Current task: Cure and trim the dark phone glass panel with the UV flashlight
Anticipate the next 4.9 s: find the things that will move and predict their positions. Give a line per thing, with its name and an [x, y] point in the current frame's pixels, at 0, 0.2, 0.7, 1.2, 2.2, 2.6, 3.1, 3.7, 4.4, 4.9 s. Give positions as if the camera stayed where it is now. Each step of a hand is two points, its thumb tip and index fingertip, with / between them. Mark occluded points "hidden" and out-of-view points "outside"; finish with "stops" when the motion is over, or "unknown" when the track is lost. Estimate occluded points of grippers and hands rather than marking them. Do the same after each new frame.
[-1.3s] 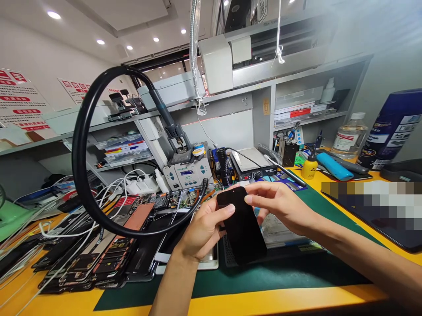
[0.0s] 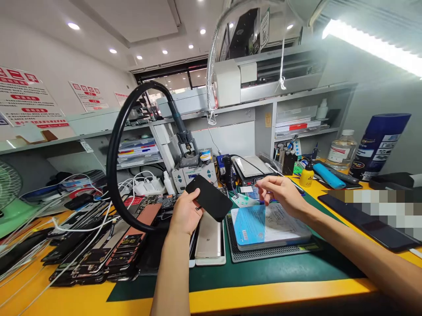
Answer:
dark phone glass panel: [209, 197] [206, 197] [204, 197] [210, 201] [218, 203] [214, 202] stops
left hand: [202, 189]/[201, 185] [199, 188]/[195, 188] [197, 189]/[193, 190] [203, 189]/[202, 183] [210, 187]/[210, 181] [207, 188]/[206, 182] [203, 190]/[203, 183] stops
right hand: [256, 183]/[257, 191] [248, 185]/[253, 192] [249, 169]/[251, 172] [222, 146]/[225, 144] [216, 153]/[218, 150] [224, 139]/[227, 137] [226, 180]/[229, 178] [227, 180]/[229, 179] [229, 176]/[230, 175] [228, 177]/[230, 175]

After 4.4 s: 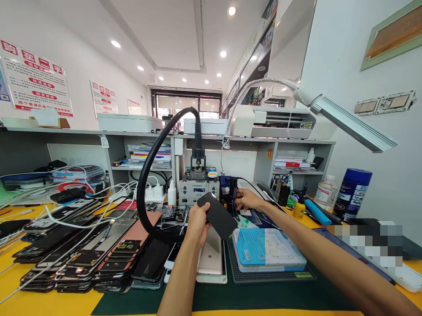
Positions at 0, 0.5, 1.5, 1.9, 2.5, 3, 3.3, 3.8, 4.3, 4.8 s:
dark phone glass panel: [218, 216] [218, 215] [217, 217] [217, 217] [220, 216] [226, 218] [229, 219] [233, 220] [235, 221] [251, 211]
black UV flashlight with lanyard: [233, 193] [234, 193] [234, 193] [234, 194] [249, 194] [291, 210] [294, 227] [297, 237] [307, 228] [315, 227]
left hand: [211, 202]/[210, 196] [211, 202]/[211, 195] [212, 203]/[211, 197] [212, 202]/[211, 197] [215, 202]/[215, 197] [224, 202]/[222, 200] [227, 203]/[226, 203] [231, 205]/[230, 207] [235, 204]/[233, 205] [254, 198]/[249, 200]
right hand: [231, 197]/[231, 195] [230, 197]/[231, 196] [229, 197]/[231, 194] [229, 198]/[231, 195] [240, 198]/[243, 198] [264, 208]/[269, 198] [263, 219]/[269, 208] [268, 223]/[272, 214] [276, 213]/[280, 208] [289, 215]/[288, 209]

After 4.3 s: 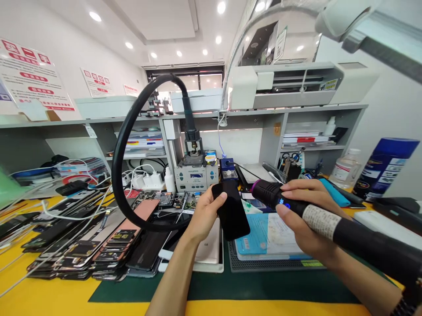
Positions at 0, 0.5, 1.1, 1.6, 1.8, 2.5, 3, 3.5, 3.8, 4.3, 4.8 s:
dark phone glass panel: [231, 210] [252, 198] [253, 198] [249, 199] [251, 199] [261, 200] [259, 206] [257, 198] [259, 192] [258, 196] [258, 199]
black UV flashlight with lanyard: [323, 223] [336, 220] [315, 241] [336, 219] [319, 204] [300, 207] [296, 205] [292, 202] [292, 199] [291, 202] [290, 205]
left hand: [230, 191]/[229, 192] [254, 183]/[250, 184] [253, 186]/[254, 189] [248, 184]/[244, 188] [250, 184]/[248, 187] [261, 186]/[264, 185] [257, 182]/[260, 185] [238, 172]/[241, 176] [243, 176]/[243, 183] [249, 183]/[255, 183] [257, 195]/[259, 184]
right hand: [280, 202]/[286, 198] [297, 204]/[297, 198] [286, 225]/[283, 215] [297, 208]/[292, 209] [298, 199]/[295, 208] [282, 203]/[270, 195] [274, 197]/[263, 190] [271, 189]/[260, 183] [272, 185]/[263, 179] [272, 187]/[261, 182] [270, 189]/[258, 183]

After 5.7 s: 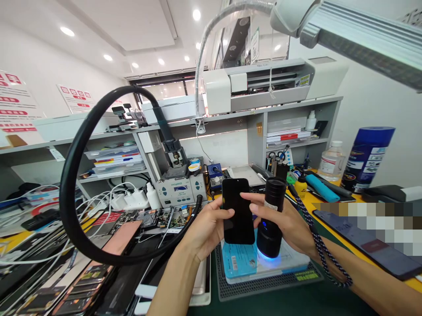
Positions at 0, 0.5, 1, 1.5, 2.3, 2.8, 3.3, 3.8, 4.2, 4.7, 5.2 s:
dark phone glass panel: [238, 212] [229, 204] [228, 202] [229, 203] [227, 202] [224, 200] [223, 199] [222, 199] [223, 198] [214, 197] [213, 194]
black UV flashlight with lanyard: [272, 217] [278, 205] [319, 219] [299, 239] [275, 252] [278, 252] [279, 258] [280, 263] [279, 265] [282, 277] [277, 298]
left hand: [238, 211]/[240, 195] [233, 204]/[232, 192] [232, 202]/[231, 191] [231, 202]/[232, 192] [230, 199]/[232, 193] [226, 198]/[226, 191] [224, 196]/[226, 187] [225, 197]/[226, 186] [223, 196]/[225, 186] [213, 193]/[213, 187] [212, 190]/[212, 179]
right hand: [249, 203]/[241, 195] [259, 189]/[250, 190] [309, 212]/[273, 189] [275, 245]/[263, 203] [255, 235]/[248, 227] [258, 237]/[250, 225] [259, 241]/[250, 230] [260, 243]/[250, 235] [259, 243]/[251, 237] [259, 253]/[250, 248] [253, 274]/[242, 271]

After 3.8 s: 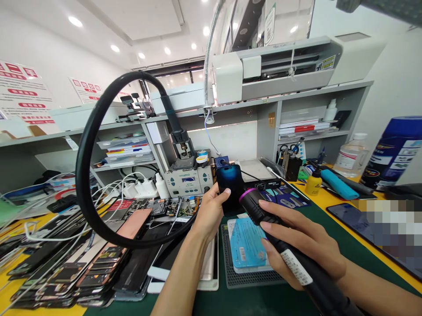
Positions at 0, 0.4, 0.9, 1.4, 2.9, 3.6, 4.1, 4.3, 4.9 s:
dark phone glass panel: [231, 190] [232, 190] [223, 189] [222, 186] [226, 188] [234, 191] stops
black UV flashlight with lanyard: [295, 258] [294, 260] [296, 273] [289, 292] [297, 259] [300, 251] [300, 251] [300, 251] [294, 262]
left hand: [234, 188]/[235, 178] [233, 188]/[235, 178] [222, 184]/[222, 178] [220, 182]/[220, 171] [225, 183]/[228, 175] [233, 185]/[235, 176] [233, 186]/[236, 177] [233, 186]/[235, 176] [234, 186]/[239, 180]
right hand: [272, 237]/[263, 228] [271, 237]/[264, 230] [271, 246]/[261, 241] [263, 266]/[252, 263] [272, 239]/[265, 229] [275, 231]/[271, 222] [275, 230]/[270, 222] [276, 230]/[271, 221] [269, 236]/[263, 231]

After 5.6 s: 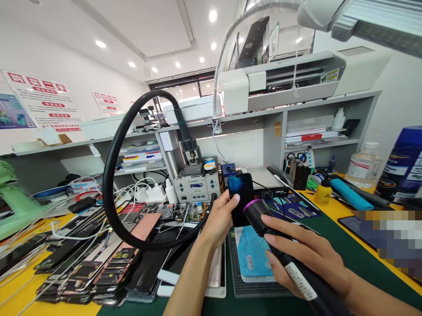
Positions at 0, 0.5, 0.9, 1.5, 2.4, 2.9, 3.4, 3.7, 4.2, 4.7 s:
dark phone glass panel: [242, 200] [239, 198] [236, 195] [236, 196] [238, 198] [242, 200] [251, 204] [262, 210] [264, 214] [271, 221]
black UV flashlight with lanyard: [299, 270] [298, 273] [298, 277] [300, 268] [299, 260] [303, 249] [307, 210] [309, 200] [298, 201] [307, 198]
left hand: [241, 194]/[245, 189] [239, 192]/[241, 187] [235, 189]/[238, 182] [236, 190]/[238, 182] [238, 190]/[240, 194] [241, 191]/[244, 195] [251, 195]/[255, 193] [261, 199]/[265, 194] [264, 203]/[270, 197] [271, 208]/[279, 210]
right hand: [275, 247]/[268, 240] [275, 248]/[268, 241] [275, 252]/[267, 247] [275, 244]/[269, 237] [275, 238]/[269, 230] [278, 228]/[273, 215] [278, 201]/[285, 191] [280, 195]/[292, 182] [268, 203]/[284, 183] [272, 202]/[287, 179]

